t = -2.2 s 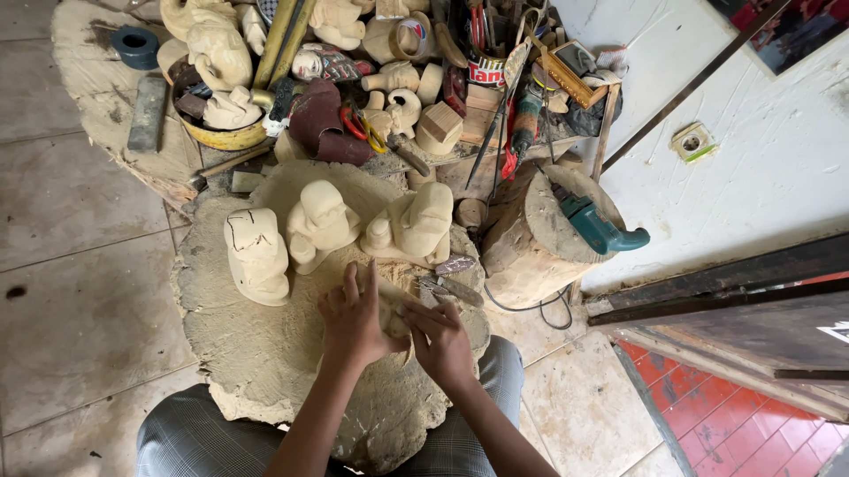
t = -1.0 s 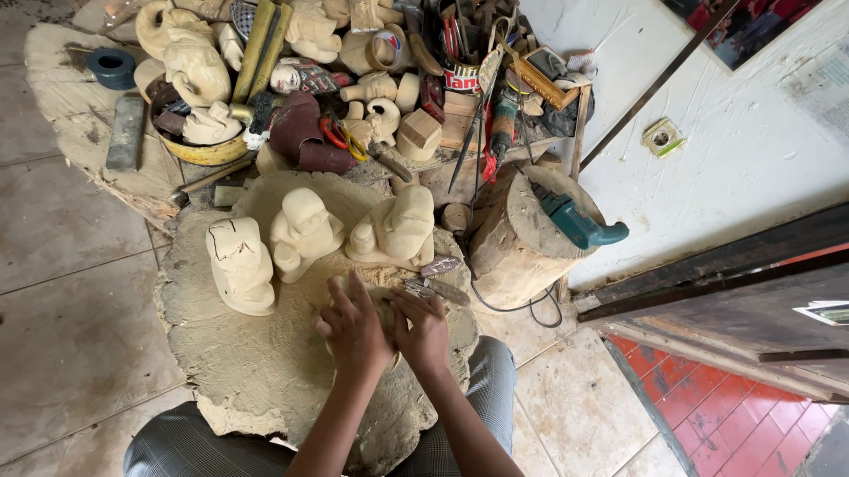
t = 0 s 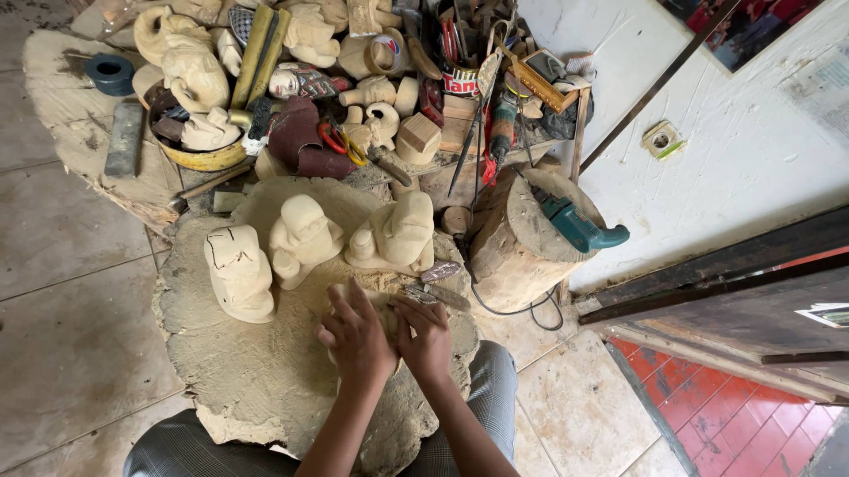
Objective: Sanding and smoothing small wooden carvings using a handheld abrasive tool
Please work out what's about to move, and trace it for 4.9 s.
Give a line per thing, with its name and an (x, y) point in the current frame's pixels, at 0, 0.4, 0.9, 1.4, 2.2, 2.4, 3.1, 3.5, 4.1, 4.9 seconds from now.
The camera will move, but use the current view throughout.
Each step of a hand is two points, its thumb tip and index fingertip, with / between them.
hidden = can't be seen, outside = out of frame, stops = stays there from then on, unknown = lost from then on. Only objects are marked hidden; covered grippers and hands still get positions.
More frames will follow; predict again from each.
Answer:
folded dark brown sandpaper: (399, 309) (411, 295) (397, 307) (410, 306) (402, 326) (399, 307) (400, 304) (413, 297) (415, 330) (417, 321)
left hand: (369, 332)/(349, 277) (412, 346)/(354, 278) (364, 324)/(353, 278) (414, 346)/(353, 276) (378, 324)/(357, 276) (372, 327)/(354, 274) (373, 330)/(356, 275) (392, 345)/(370, 277) (382, 362)/(375, 288) (370, 321)/(361, 290)
right hand: (398, 312)/(391, 305) (401, 299)/(400, 292) (396, 310)/(390, 305) (406, 310)/(402, 306) (403, 333)/(397, 327) (397, 310)/(392, 307) (398, 311)/(396, 308) (410, 293)/(409, 289) (412, 328)/(404, 315) (417, 323)/(415, 303)

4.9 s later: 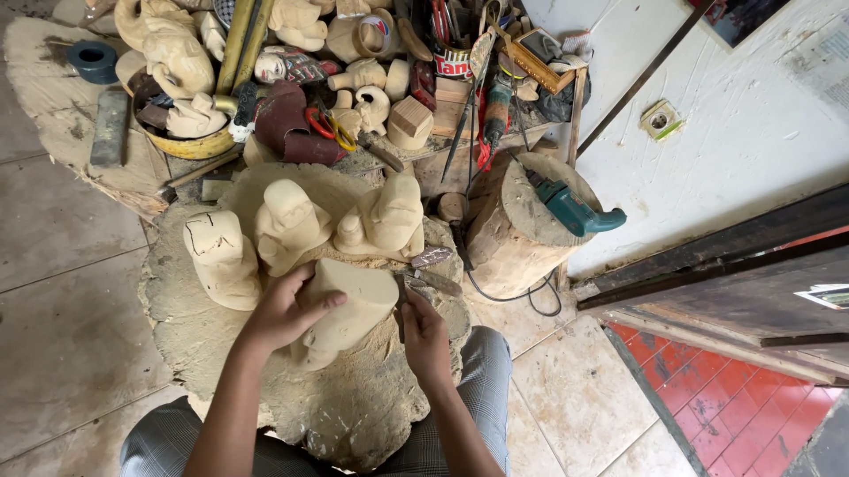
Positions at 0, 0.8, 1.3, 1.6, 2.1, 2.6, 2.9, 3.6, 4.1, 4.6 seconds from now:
pale wooden carving with a flat base: (348, 305) (364, 283) (358, 276) (355, 276) (356, 271) (353, 268) (346, 265) (353, 262) (355, 266) (350, 270)
folded dark brown sandpaper: (402, 305) (396, 311) (392, 304) (391, 305) (391, 308) (396, 302) (399, 298) (409, 288) stops
left hand: (352, 304)/(345, 274) (373, 276)/(350, 231) (359, 321)/(364, 251) (376, 343)/(388, 324) (388, 317)/(384, 326) (336, 295)/(315, 265) (331, 298)/(323, 278) stops
right hand: (404, 307)/(403, 288) (405, 302)/(409, 286) (391, 310)/(396, 293) (392, 310)/(397, 292) (392, 312)/(394, 295) (389, 284)/(389, 256) (361, 259)/(362, 226) (335, 294)/(330, 262) (346, 297)/(332, 276) (372, 263)/(366, 235)

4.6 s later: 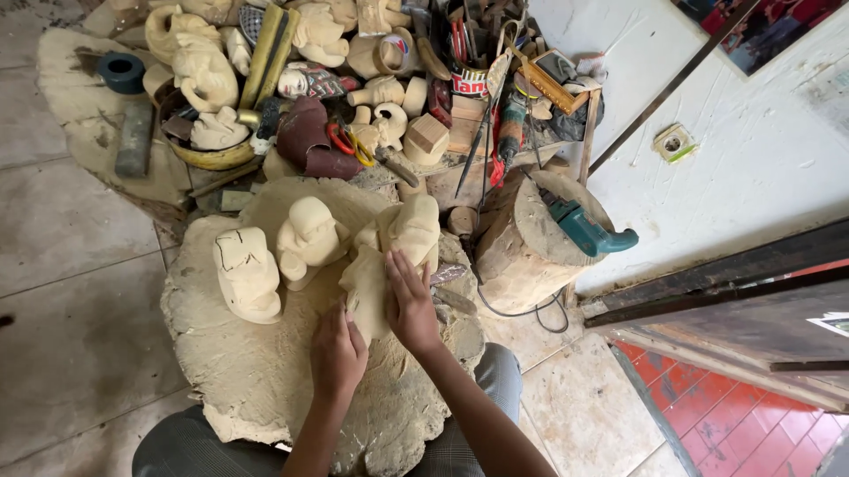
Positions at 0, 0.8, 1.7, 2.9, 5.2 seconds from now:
right hand: (390, 284)/(386, 256) (377, 296)/(369, 264) (381, 295)/(368, 266) (387, 292)/(376, 268) (385, 299)/(374, 281)

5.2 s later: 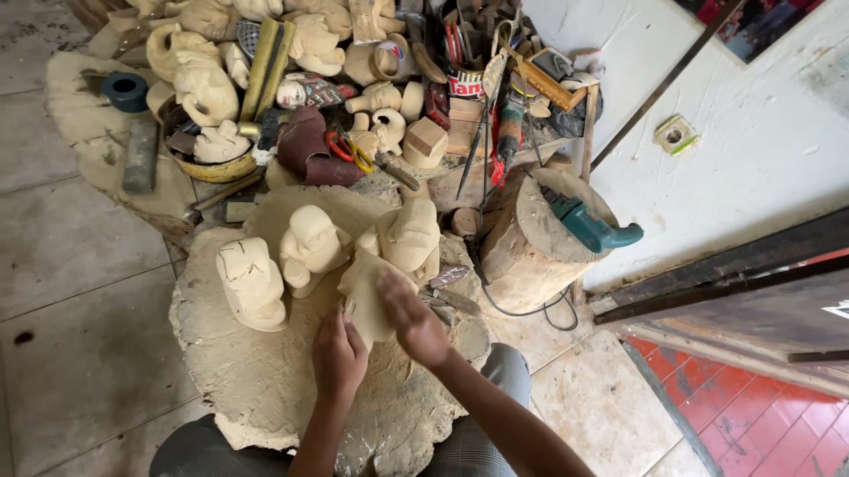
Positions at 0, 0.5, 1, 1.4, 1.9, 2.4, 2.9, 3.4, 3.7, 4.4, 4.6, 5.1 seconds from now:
pale wooden carving with a flat base: (369, 294) (356, 293) (355, 297) (354, 294) (363, 297) (358, 308) (361, 303) (362, 295) stops
left hand: (347, 321)/(342, 300) (324, 303)/(328, 312) (311, 318)/(322, 313) (312, 316)/(319, 309) (320, 334)/(326, 326) (323, 340)/(332, 320) (320, 338)/(329, 322) (315, 328)/(326, 316) (313, 326)/(321, 314) (314, 322)/(321, 310) (312, 320)/(317, 308) (377, 314)/(361, 276)
right hand: (390, 302)/(379, 284) (377, 309)/(362, 289) (387, 318)/(368, 296) (370, 308)/(344, 291) (355, 318)/(331, 298) (368, 297)/(344, 279) (379, 310)/(342, 291) (365, 322)/(348, 306) (373, 324)/(348, 310) (379, 309)/(364, 295) (429, 294)/(418, 276) (435, 301)/(435, 286)

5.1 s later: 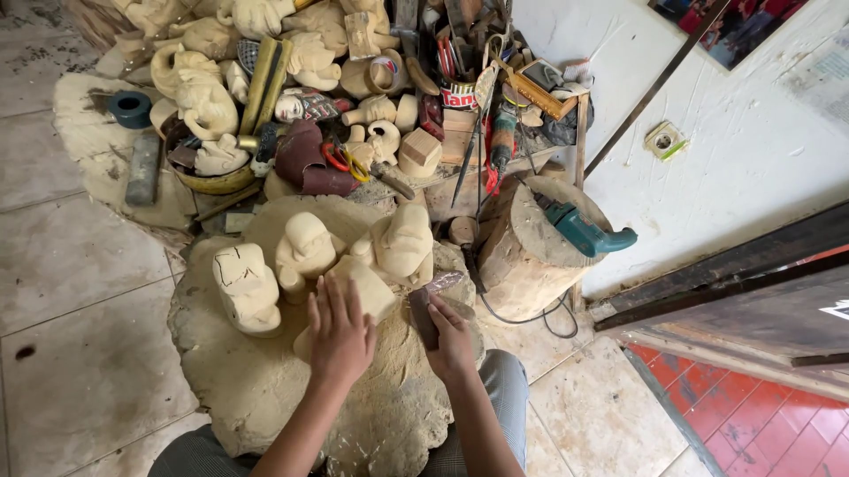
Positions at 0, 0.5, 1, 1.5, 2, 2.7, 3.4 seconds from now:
folded dark brown sandpaper: (423, 315) (447, 319) stops
left hand: (372, 318)/(356, 281) (384, 330)/(391, 299) (389, 343)/(407, 303) (380, 338)/(385, 295) (373, 344)/(388, 306) (371, 357)/(383, 311) (370, 368)/(389, 329)
right hand: (430, 305)/(430, 291) (453, 306)/(452, 294) stops

